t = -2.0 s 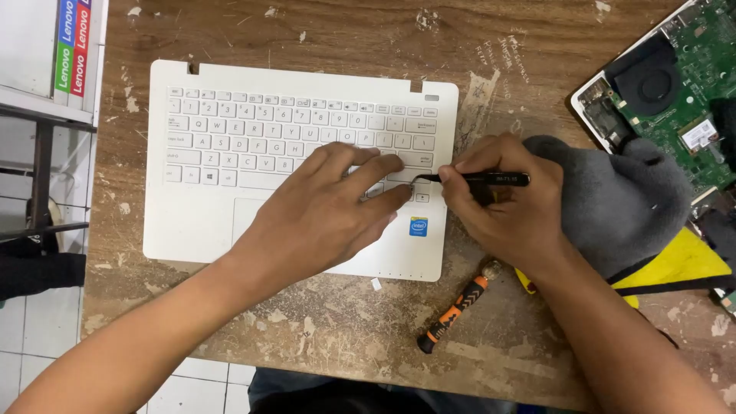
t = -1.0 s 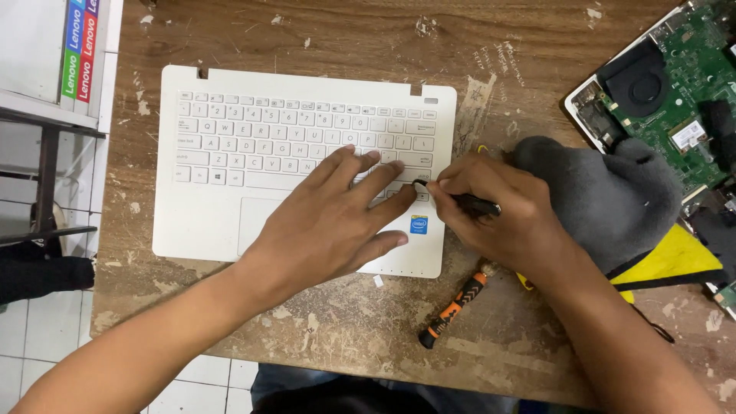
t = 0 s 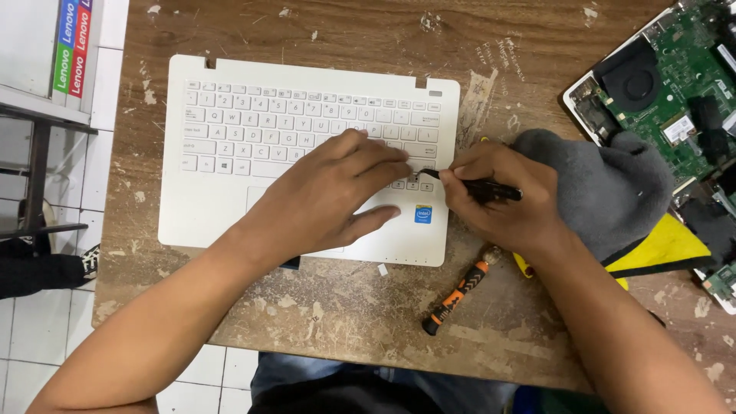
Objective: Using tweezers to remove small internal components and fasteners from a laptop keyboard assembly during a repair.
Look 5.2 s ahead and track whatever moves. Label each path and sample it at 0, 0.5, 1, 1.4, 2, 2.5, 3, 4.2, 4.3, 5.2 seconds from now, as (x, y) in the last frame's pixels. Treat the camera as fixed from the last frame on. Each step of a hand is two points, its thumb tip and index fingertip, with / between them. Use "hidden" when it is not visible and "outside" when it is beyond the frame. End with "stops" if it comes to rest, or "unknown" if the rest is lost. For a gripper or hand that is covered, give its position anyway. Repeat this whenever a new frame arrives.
black curved tweezers: (471, 185) (471, 184) (473, 177) (480, 171) (492, 159) (492, 160) (500, 150) (497, 146) (499, 146) (482, 158)
tiny translucent key hinge clip: (413, 177) (413, 177) (413, 177) (412, 178) (414, 179) (415, 179) (424, 168) (430, 171) (430, 173) (412, 176)
left hand: (398, 212)/(410, 168) (401, 206)/(408, 172) (402, 206)/(406, 173) (401, 204)/(408, 174) (413, 194)/(413, 182) (418, 193)/(416, 185) (412, 173)/(402, 176) (422, 176)/(408, 190) (424, 175)/(406, 190) (417, 185)/(410, 171)
right hand: (444, 176)/(465, 179) (443, 175)/(465, 180) (445, 167)/(466, 176) (450, 166)/(476, 168) (462, 152)/(488, 158) (460, 156)/(488, 160) (476, 139)/(497, 149) (470, 136)/(496, 150) (471, 138)/(496, 149) (457, 149)/(486, 157)

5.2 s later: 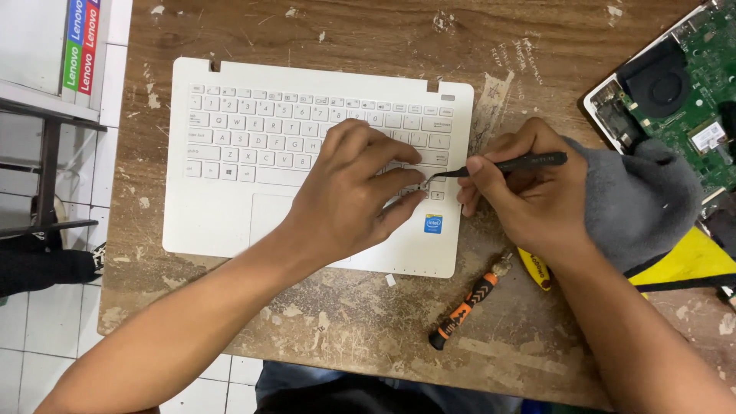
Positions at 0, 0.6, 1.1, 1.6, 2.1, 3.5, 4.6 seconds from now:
black curved tweezers: (498, 167) (500, 167) (499, 167) (496, 166) (493, 165) (492, 176) (481, 195)
left hand: (428, 193)/(421, 179) (428, 193)/(424, 185) (426, 193)/(424, 186) (416, 204)/(412, 176) (412, 212)/(406, 189) (407, 211)/(416, 187) (404, 211)/(416, 188)
right hand: (472, 157)/(502, 166) (470, 159)/(502, 167) (470, 159)/(502, 167) (471, 159)/(497, 167) (466, 158)/(496, 167) (463, 169)/(488, 176) (452, 190)/(470, 186)

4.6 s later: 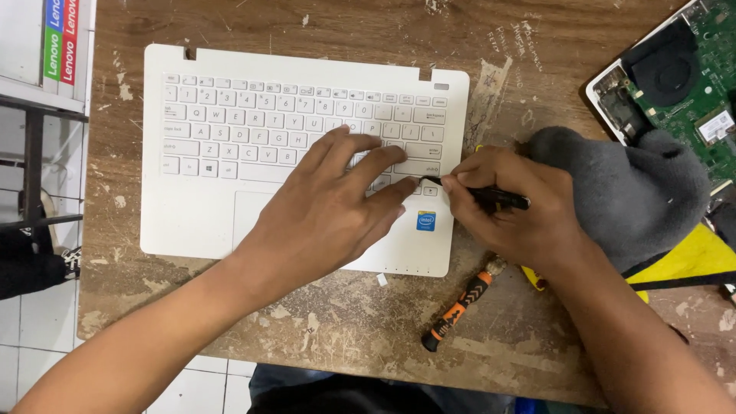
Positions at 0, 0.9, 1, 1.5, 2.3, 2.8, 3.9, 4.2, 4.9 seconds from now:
black curved tweezers: (476, 192) (481, 181) (480, 180) (486, 172) (491, 168) (481, 181) (487, 177) (485, 181) (481, 188)
right hand: (445, 187)/(464, 183) (451, 174)/(481, 182) (452, 174)/(479, 179) (456, 168)/(483, 173) (458, 163)/(485, 170) (448, 170)/(478, 181) (460, 167)/(488, 176) (457, 171)/(487, 178) (452, 174)/(483, 185)

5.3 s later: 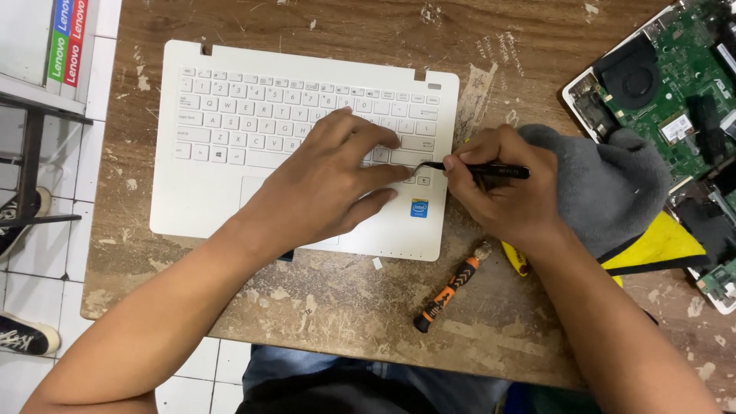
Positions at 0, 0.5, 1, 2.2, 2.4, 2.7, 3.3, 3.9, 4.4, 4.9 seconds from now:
black curved tweezers: (474, 169) (494, 156) (492, 156) (495, 145) stops
left hand: (394, 194)/(407, 172) (414, 194)/(415, 166) (414, 188)/(414, 185) (406, 177)/(406, 175) (405, 175)/(404, 167) (406, 175)/(407, 167) (407, 169)/(408, 169) (414, 178)/(414, 169) (419, 177)/(413, 169) (418, 171)/(412, 171)
right hand: (448, 159)/(475, 166) (463, 146)/(495, 153) (462, 150)/(492, 151) (471, 134)/(495, 144) (473, 131)/(495, 140) (474, 133)/(497, 139) (474, 132)/(494, 141) (477, 129)/(500, 139) (479, 129)/(499, 137) (474, 132)/(498, 141)

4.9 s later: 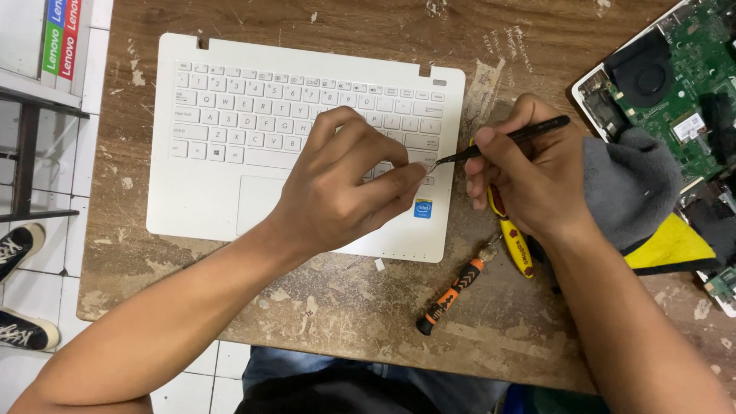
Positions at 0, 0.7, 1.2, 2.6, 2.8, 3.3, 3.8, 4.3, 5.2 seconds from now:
black curved tweezers: (503, 140) (499, 143) (503, 144) (506, 161) (498, 163) (500, 159) (495, 154) (512, 150) (505, 153)
left hand: (423, 172)/(416, 172) (424, 163)/(418, 175) (420, 171)/(416, 169) (417, 196)/(421, 177) (419, 196)/(422, 176) (420, 199)/(420, 175) (419, 201)/(420, 177) (424, 182)/(430, 166) (424, 157)/(424, 161)
right hand: (481, 131)/(505, 140) (479, 133)/(504, 143) (480, 133)/(503, 144) (481, 147)/(507, 160) (471, 149)/(502, 164) (476, 144)/(503, 157) (470, 143)/(497, 153) (487, 133)/(511, 151) (481, 138)/(495, 144)

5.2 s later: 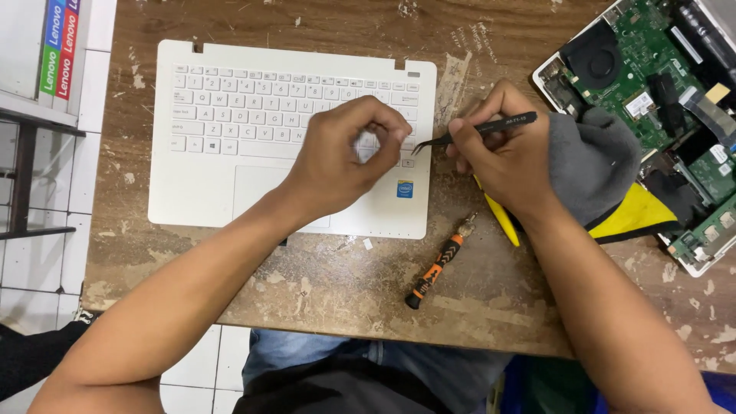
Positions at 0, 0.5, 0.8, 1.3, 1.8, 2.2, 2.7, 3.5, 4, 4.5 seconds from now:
black curved tweezers: (474, 131) (471, 127) (457, 137) (454, 142) (465, 117) (448, 134) (409, 138) (415, 149) (395, 132) (388, 130)
small white keycap: (368, 244) (368, 244) (368, 244) (368, 244) (368, 244) (368, 244) (368, 244) (365, 197) (363, 156) (362, 147)
tiny translucent key hinge clip: (406, 138) (396, 139) (396, 139) (395, 139) (390, 140) (387, 144) hidden hidden (356, 146) (355, 145)
left hand: (401, 137)/(401, 139) (391, 136)/(388, 127) (395, 145)/(401, 130) (397, 149)/(404, 130) (391, 148)/(401, 117) (381, 151)/(392, 110) (389, 142)/(387, 141) (380, 139)/(383, 134) (350, 149)/(352, 121) (354, 148)/(355, 120)
right hand: (452, 118)/(465, 123) (447, 116)/(463, 122) (431, 136)/(447, 132) (432, 143)/(442, 128) (453, 119)/(454, 107) (436, 134)/(449, 122) (393, 176)/(404, 172) (373, 224)/(354, 240) (363, 156)/(360, 152) (364, 155)/(371, 149)

